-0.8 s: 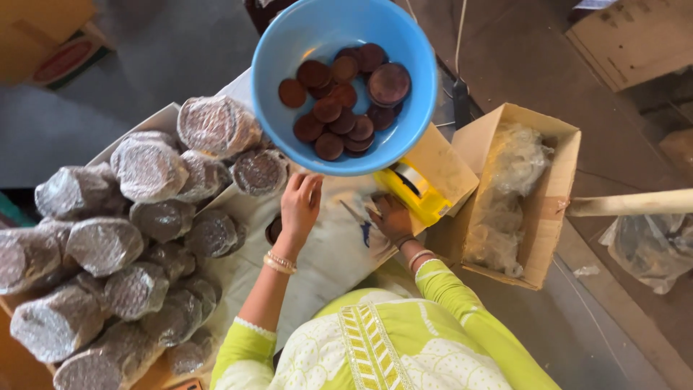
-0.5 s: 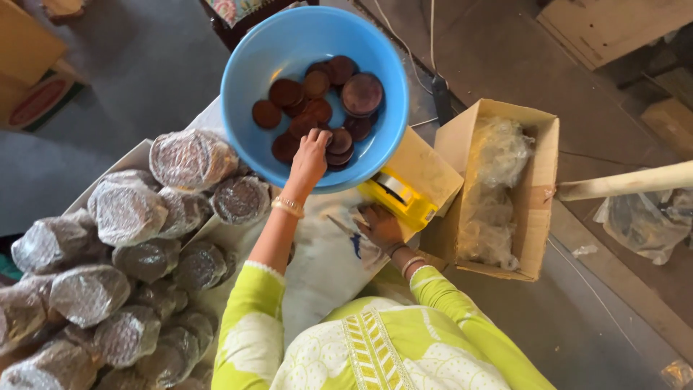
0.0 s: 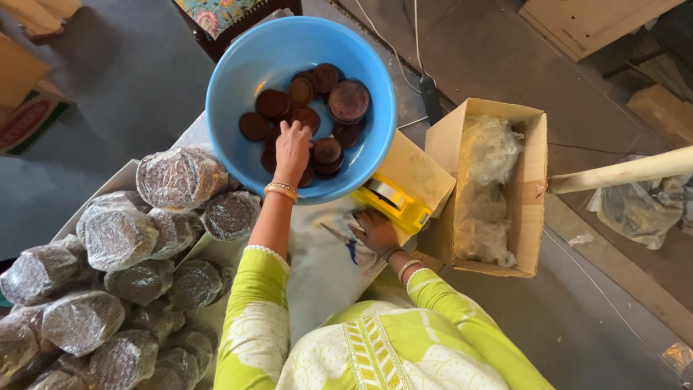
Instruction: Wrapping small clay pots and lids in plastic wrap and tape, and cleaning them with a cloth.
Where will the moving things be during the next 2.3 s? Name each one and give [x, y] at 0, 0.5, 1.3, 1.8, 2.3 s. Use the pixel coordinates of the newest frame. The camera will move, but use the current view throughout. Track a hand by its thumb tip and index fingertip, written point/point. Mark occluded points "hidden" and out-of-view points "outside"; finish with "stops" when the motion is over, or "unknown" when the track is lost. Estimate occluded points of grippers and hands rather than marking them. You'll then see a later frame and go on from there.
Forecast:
round brown clay lid: [290, 130] [321, 228] [273, 264] [258, 257] [254, 258]
small white cleaning cloth: [366, 255] [356, 241] [322, 249] [350, 252] [350, 252]
left hand: [305, 144]/[306, 137] [308, 225]/[312, 213] [269, 263]/[270, 252] [261, 264]/[244, 246] [253, 269]/[229, 255]
right hand: [350, 226]/[356, 215] [347, 217]/[352, 205] [315, 238]/[315, 225] [343, 220]/[346, 206] [345, 220]/[347, 206]

